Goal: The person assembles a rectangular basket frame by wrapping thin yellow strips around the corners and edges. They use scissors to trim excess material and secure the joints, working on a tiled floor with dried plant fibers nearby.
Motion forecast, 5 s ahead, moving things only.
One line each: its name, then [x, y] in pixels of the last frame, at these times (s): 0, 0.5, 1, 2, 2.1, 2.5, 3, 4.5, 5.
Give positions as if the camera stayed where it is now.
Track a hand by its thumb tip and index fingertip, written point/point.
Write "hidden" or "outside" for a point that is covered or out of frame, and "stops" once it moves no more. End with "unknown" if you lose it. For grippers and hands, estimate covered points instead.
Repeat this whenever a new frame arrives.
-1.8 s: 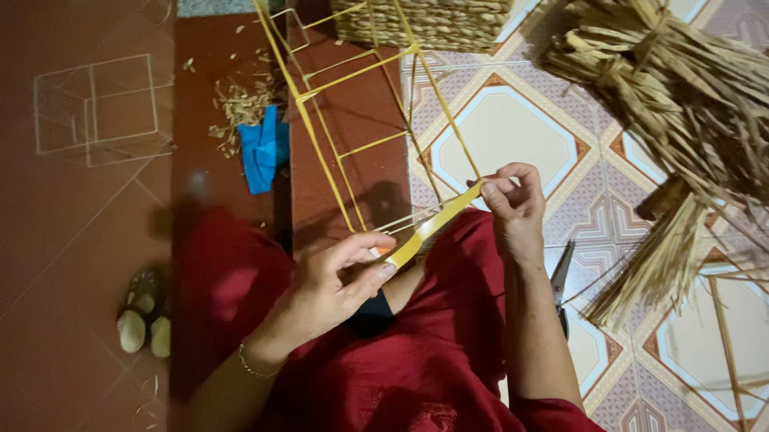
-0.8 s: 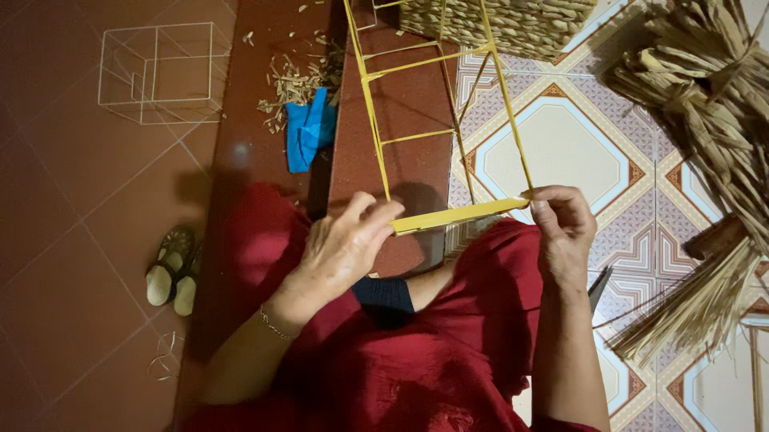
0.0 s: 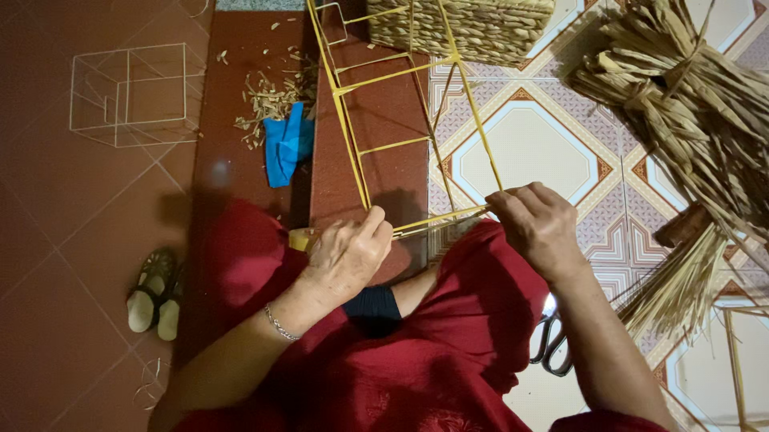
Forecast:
yellow-taped wire basket frame: [402, 108] [398, 107] [401, 114] [386, 110] [384, 109] [390, 114] [391, 114] [404, 111] [406, 108]
black-handled scissors: [550, 334] [550, 334] [550, 334] [550, 334] [550, 334] [556, 333] [549, 332] [445, 308] [419, 287]
left hand: [385, 235]/[375, 239] [393, 236]/[381, 234] [386, 241]/[377, 240] [365, 246]/[354, 246] [365, 248]/[356, 248] [364, 251]/[367, 244] [365, 254]/[367, 249] [377, 239]/[373, 236] [380, 238]/[374, 236]
right hand: [491, 202]/[494, 198] [489, 208]/[493, 196] [504, 201]/[508, 170] [476, 203]/[469, 203] [487, 215]/[489, 201] [548, 332]/[552, 332] [528, 355]/[553, 349] [461, 329]/[444, 293] [430, 304]/[422, 269]

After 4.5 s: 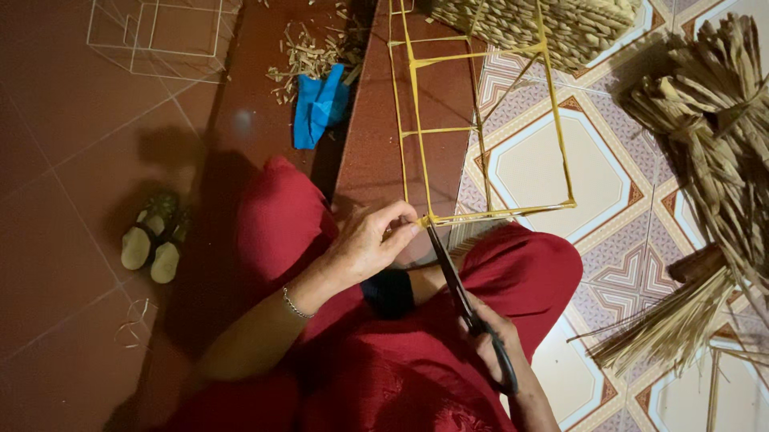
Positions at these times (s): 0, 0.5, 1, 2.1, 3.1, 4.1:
yellow-taped wire basket frame: [475, 102] [476, 99] [479, 102] [482, 96] [485, 87] [471, 90]
black-handled scissors: [467, 310] [448, 284] [444, 282] [592, 337] [627, 360] [627, 360]
left hand: [416, 229]/[412, 225] [418, 228]/[412, 225] [417, 229]/[409, 231] [426, 258]/[419, 251] [436, 275]/[429, 271] [394, 219]/[392, 223]
right hand: [480, 333]/[460, 293] [454, 303]/[446, 265] [440, 296]/[442, 262] [570, 342]/[593, 336] [599, 223]/[596, 200] [523, 222]/[505, 217]

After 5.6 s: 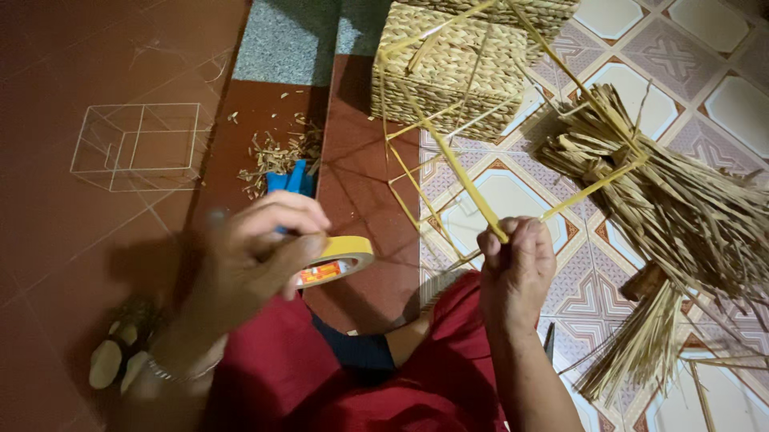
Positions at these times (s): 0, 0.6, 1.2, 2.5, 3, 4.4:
roll of yellow tape: [330, 262] [385, 257] [399, 282] [405, 145] [391, 146] [388, 153]
left hand: [314, 245]/[316, 242] [402, 257]/[406, 247] [418, 293]/[423, 260] [444, 109]/[436, 107] [432, 111]/[433, 112] [447, 116]/[430, 114]
right hand: [538, 224]/[514, 231] [484, 263]/[482, 257] [438, 271]/[445, 273] [552, 98]/[563, 96] [558, 94]/[565, 94] [558, 88]/[564, 86]

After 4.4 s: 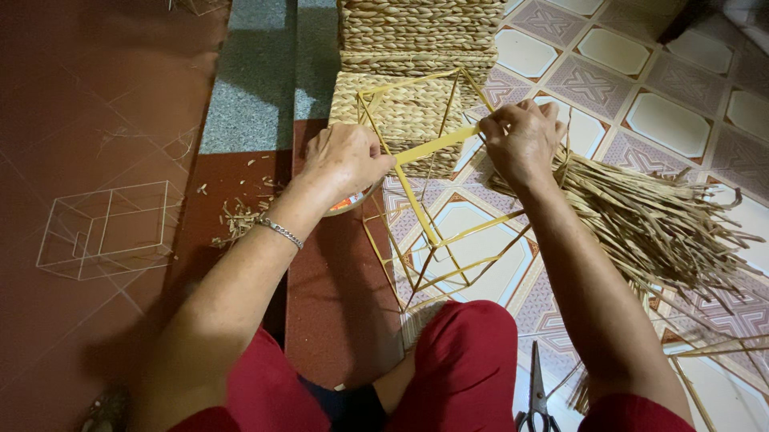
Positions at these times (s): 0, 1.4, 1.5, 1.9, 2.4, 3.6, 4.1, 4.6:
yellow-taped wire basket frame: [442, 186] [417, 189] [412, 186] [420, 185] [406, 187] [397, 182] [445, 184] [457, 173]
roll of yellow tape: [344, 202] [290, 191] [288, 192] [350, 216] [324, 218] [318, 217] [378, 211] [388, 202]
black-handled scissors: [537, 396] [537, 396] [537, 396] [537, 396] hidden outside [536, 418] [570, 381]
left hand: [390, 163]/[375, 163] [382, 167]/[379, 164] [384, 167]/[374, 166] [388, 172]/[378, 170] [346, 178]/[339, 176] [355, 176]/[339, 173] [388, 155]/[390, 140] [397, 176]/[399, 169]
right hand: [482, 127]/[488, 125] [457, 149]/[463, 155] [447, 153]/[462, 159] [452, 146]/[452, 149] [409, 158]/[427, 158] outside outside/[553, 421] [552, 391]/[580, 368]

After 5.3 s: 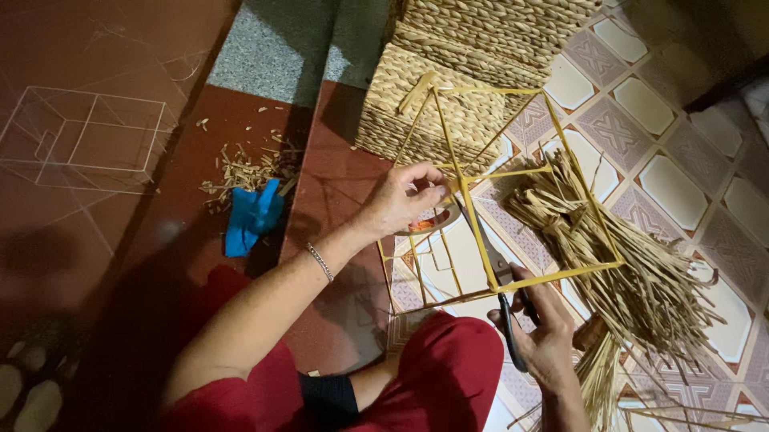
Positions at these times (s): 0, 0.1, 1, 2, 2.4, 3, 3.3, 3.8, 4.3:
yellow-taped wire basket frame: [493, 198] [492, 196] [491, 198] [501, 197] [506, 212] [485, 221] [469, 220] [444, 227] [461, 217]
roll of yellow tape: [427, 218] [424, 220] [427, 227] [411, 250] [427, 253] [409, 259] [390, 256] [383, 346] hidden
black-handled scissors: [497, 278] [492, 271] [479, 263] [506, 361] outside outside outside stops
left hand: [442, 192]/[442, 190] [442, 193]/[443, 188] [438, 197]/[438, 200] [425, 210]/[434, 211] [446, 206]/[450, 206] [427, 215]/[429, 214] [398, 213]/[404, 213] [392, 351]/[382, 349] [398, 341]/[391, 339]
right hand: [490, 311]/[517, 268] [483, 305]/[511, 261] [468, 280]/[488, 242] [489, 389]/[520, 349] outside outside [482, 351]/[480, 342] [472, 310]/[462, 306] [482, 290]/[473, 287]

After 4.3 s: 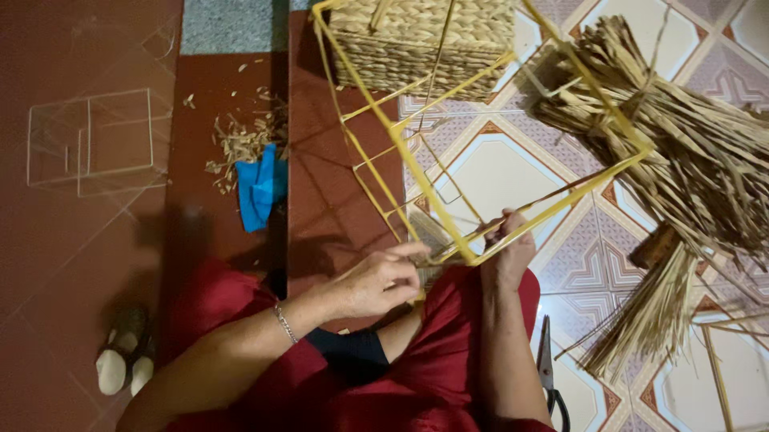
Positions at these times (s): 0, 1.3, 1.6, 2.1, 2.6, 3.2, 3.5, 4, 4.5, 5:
yellow-taped wire basket frame: [475, 132] [473, 128] [473, 128] [473, 128] [466, 118] [463, 106] [373, 118] [328, 147] [410, 159] [416, 129]
roll of yellow tape: hidden [328, 264] [346, 258] [338, 239] [336, 247] stops
left hand: [413, 290]/[406, 289] [372, 297]/[382, 261] [371, 280]/[373, 266] [357, 259]/[367, 254] [358, 266]/[363, 256] [510, 193]/[507, 185] [375, 168]/[366, 173] [161, 173]/[189, 205] [258, 175]/[262, 170] [297, 150]/[286, 137]
right hand: [514, 215]/[504, 212] [375, 281]/[374, 284] [373, 272]/[369, 281] [409, 266]/[389, 283] [437, 255]/[439, 239] [421, 253]/[443, 218] [457, 235]/[475, 220] [446, 216]/[440, 208] [540, 211]/[520, 208] [547, 178]/[521, 184]

